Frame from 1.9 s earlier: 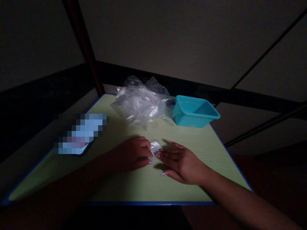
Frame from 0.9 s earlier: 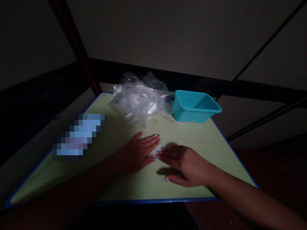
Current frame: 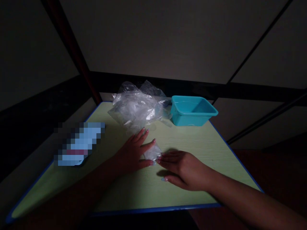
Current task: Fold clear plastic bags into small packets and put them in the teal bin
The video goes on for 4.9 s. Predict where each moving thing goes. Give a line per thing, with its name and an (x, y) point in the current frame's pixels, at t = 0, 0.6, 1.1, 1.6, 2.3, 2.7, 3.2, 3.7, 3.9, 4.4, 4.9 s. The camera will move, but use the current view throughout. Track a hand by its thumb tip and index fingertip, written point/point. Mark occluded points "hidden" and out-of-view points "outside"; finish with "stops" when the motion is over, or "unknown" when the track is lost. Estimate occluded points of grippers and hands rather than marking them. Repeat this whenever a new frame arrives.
left hand: (152, 164)/(155, 142) (152, 167)/(152, 140) (158, 184)/(166, 157) (153, 164)/(152, 163) (148, 171)/(160, 154) (154, 165)/(160, 149) (155, 175)/(163, 152) (152, 162)/(154, 140) (156, 182)/(165, 153) (151, 158)/(154, 143) (151, 159)/(156, 143)
right hand: (164, 181)/(157, 165) (160, 184)/(150, 159) (160, 187)/(150, 161) (161, 189)/(149, 160) (164, 187)/(152, 169) (164, 188)/(153, 171) (164, 189)/(153, 172) (164, 189)/(153, 172) (164, 189)/(153, 174) (165, 189)/(153, 173) (169, 163)/(160, 152)

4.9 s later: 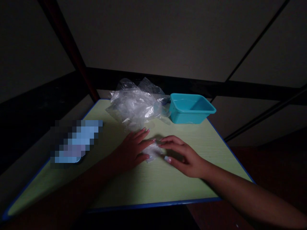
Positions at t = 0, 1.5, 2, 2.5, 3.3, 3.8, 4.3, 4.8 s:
small folded clear plastic bag: (153, 151) (152, 150) (153, 151) (152, 151) (150, 152) (148, 158) (151, 152) (157, 153)
left hand: (150, 156)/(154, 141) (147, 158)/(144, 150) (148, 161)/(154, 146) (149, 160)/(154, 144) (152, 156)/(153, 139) (151, 150)/(150, 148) (150, 146)/(149, 149) (156, 152)/(150, 153)
right hand: (168, 159)/(158, 149) (176, 133)/(166, 133) (173, 136)/(163, 135) (172, 137)/(162, 137) (163, 149)/(156, 153) (164, 158)/(154, 159) (165, 150)/(159, 148) (161, 149)/(163, 151)

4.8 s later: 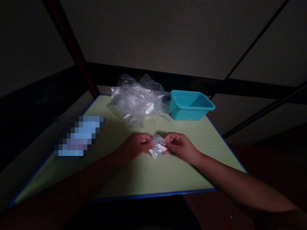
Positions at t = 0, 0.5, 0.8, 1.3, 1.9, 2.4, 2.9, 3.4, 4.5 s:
left hand: (157, 146)/(151, 147) (156, 147)/(152, 140) (156, 150)/(154, 143) (150, 146)/(151, 141) (156, 167)/(163, 153) (155, 173)/(161, 154) (154, 158)/(155, 145) (153, 152)/(154, 143) (154, 173)/(162, 152)
right hand: (162, 144)/(164, 145) (163, 140)/(163, 142) (162, 140)/(164, 145) (165, 137)/(168, 144) (169, 140)/(164, 128) (163, 160)/(158, 138) (162, 160)/(157, 136) (158, 166)/(151, 143) (163, 139)/(171, 143)

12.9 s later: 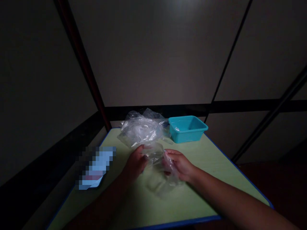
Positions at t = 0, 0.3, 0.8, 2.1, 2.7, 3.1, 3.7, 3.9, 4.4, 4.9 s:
large clear plastic bag: (162, 166) (164, 167) (160, 160) (165, 168) (165, 168) (164, 168) (163, 167) (165, 167) (168, 167) (164, 163)
left hand: (149, 154)/(151, 149) (148, 149)/(149, 156) (141, 143)/(142, 152) (160, 182)/(164, 170) (149, 155)/(150, 157) (157, 184)/(149, 178) (160, 191)/(157, 157) (159, 198)/(158, 161) (160, 179)/(160, 158) (158, 190)/(157, 156)
right hand: (163, 155)/(164, 159) (167, 145)/(163, 150) (167, 153)/(171, 156) (169, 217)/(148, 193) (164, 206)/(147, 184) (163, 170)/(156, 156) (163, 172)/(156, 157) (166, 161)/(163, 148) (170, 154)/(164, 148) (173, 182)/(173, 179)

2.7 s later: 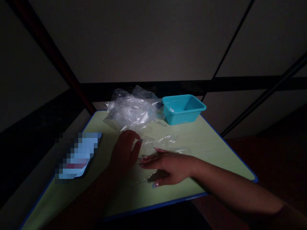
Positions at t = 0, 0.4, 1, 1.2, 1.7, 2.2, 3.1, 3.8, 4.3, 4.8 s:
left hand: (139, 140)/(141, 141) (150, 167)/(140, 162) (152, 173)/(150, 141) (152, 180)/(151, 144) (152, 162)/(152, 141) (150, 172)/(149, 140) (150, 171)/(147, 139) (153, 175)/(148, 140) (149, 156)/(145, 136) (148, 154)/(145, 136)
right hand: (156, 189)/(137, 171) (155, 153)/(148, 140) (155, 155)/(148, 140) (158, 143)/(156, 130) (164, 136)/(157, 131) (166, 164)/(166, 161) (154, 175)/(146, 145) (155, 158)/(151, 138) (154, 163)/(148, 137) (155, 172)/(148, 145)

